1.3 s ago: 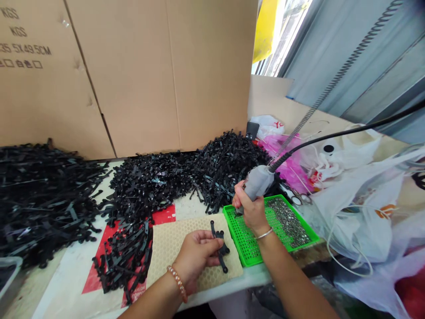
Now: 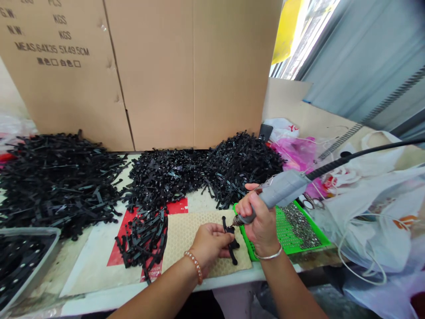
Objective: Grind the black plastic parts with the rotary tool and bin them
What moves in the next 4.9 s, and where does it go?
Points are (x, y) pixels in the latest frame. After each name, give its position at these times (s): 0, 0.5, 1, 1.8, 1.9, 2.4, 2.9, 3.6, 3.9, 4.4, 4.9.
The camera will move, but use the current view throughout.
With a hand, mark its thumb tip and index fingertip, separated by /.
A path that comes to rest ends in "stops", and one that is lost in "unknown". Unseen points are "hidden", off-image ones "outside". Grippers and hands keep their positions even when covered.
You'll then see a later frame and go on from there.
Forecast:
grey corded rotary tool: (276, 194) (279, 194) (279, 195) (267, 193) (263, 191) (304, 184) (270, 181) (268, 181) (267, 181) (303, 210) (292, 216)
right hand: (251, 193)/(249, 188) (254, 193)/(251, 189) (254, 194)/(252, 189) (242, 196)/(240, 196) (238, 197)/(237, 197) (268, 181)/(268, 177) (251, 181)/(250, 179) (249, 181)/(248, 180) (247, 182)/(247, 182) (273, 206)/(268, 196) (262, 211)/(260, 204)

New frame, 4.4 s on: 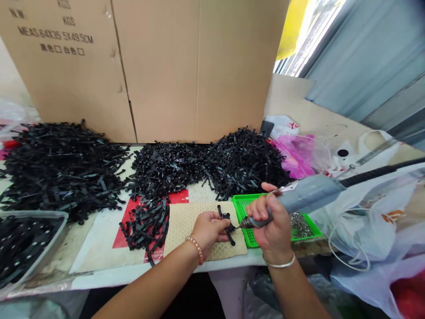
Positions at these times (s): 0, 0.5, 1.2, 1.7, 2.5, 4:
grey corded rotary tool: (299, 198) (288, 203) (286, 202) (277, 205) (277, 170) (297, 177)
right hand: (271, 194)/(266, 186) (261, 199)/(259, 193) (257, 200)/(256, 194) (247, 206)/(246, 204) (260, 168)/(260, 166) (269, 174)/(267, 169)

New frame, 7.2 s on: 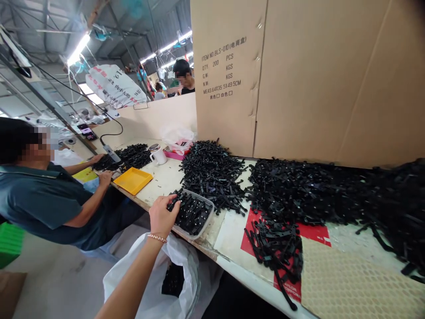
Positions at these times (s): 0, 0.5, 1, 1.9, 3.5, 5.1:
black plastic strip assembly: hidden hidden hidden (254, 279) (267, 262) hidden
left hand: (178, 201)/(176, 196) (205, 193)/(205, 192) (196, 171)/(196, 169) (261, 264)/(272, 268) (274, 260)/(277, 255) unknown

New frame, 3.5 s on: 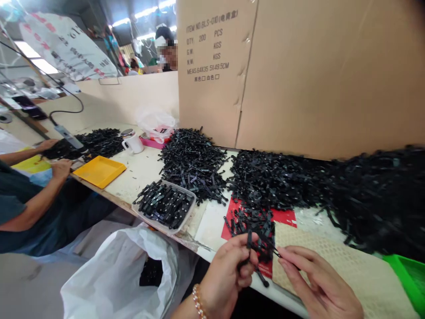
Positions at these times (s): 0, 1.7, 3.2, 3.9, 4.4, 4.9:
black plastic strip assembly: (248, 251) hidden (153, 220) (198, 232) (244, 245) (255, 242)
right hand: (285, 269)/(277, 257) (189, 179)/(182, 181) (167, 181)/(161, 180) (192, 173)/(184, 169) (262, 256)/(248, 236) (288, 195)/(282, 185)

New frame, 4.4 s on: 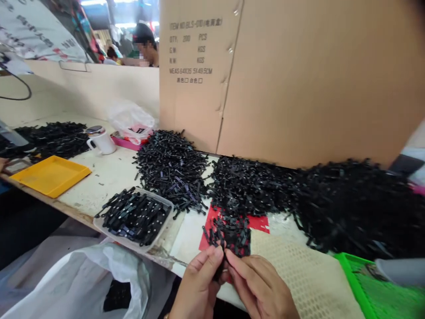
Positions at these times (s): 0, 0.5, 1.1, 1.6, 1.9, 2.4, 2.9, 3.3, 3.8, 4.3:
black plastic strip assembly: (221, 261) (233, 257) (230, 259) (249, 272) (254, 300) outside outside outside outside (258, 313)
left hand: (223, 249)/(225, 250) (235, 248)/(232, 249) (227, 238)/(227, 245) (244, 260)/(244, 273) (249, 284)/(251, 289) outside outside outside (264, 314)/outside (265, 305)/outside
right hand: (239, 272)/(226, 253) (263, 204)/(258, 194) (263, 175)/(262, 176) (256, 264)/(244, 253) (272, 308)/(273, 272) (267, 302)/(255, 286) (264, 282)/(251, 261) (256, 285)/(244, 265) (255, 279)/(245, 263) (258, 280)/(247, 261)

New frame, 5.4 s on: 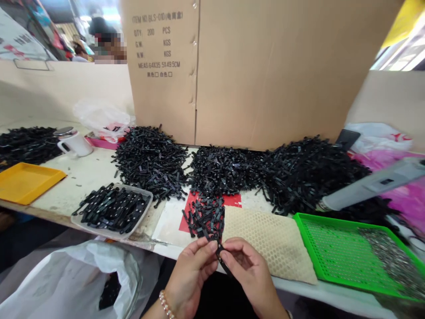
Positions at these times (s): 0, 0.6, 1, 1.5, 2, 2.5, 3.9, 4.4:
grey corded rotary tool: (372, 185) (372, 185) (388, 184) (366, 189) (359, 189) (356, 189) (383, 204) (381, 205)
black plastic strip assembly: (220, 253) (250, 235) (291, 238) (291, 242) stops
left hand: (217, 245)/(210, 240) (256, 236)/(250, 231) (301, 240)/(289, 235) (305, 244)/(292, 238) (304, 243)/(292, 237) stops
right hand: (224, 253)/(223, 252) (327, 236)/(374, 223) (338, 187)/(338, 178) (329, 187)/(323, 187) (324, 188)/(319, 188) (321, 188)/(317, 188) (334, 199)/(324, 195) (331, 201)/(324, 197)

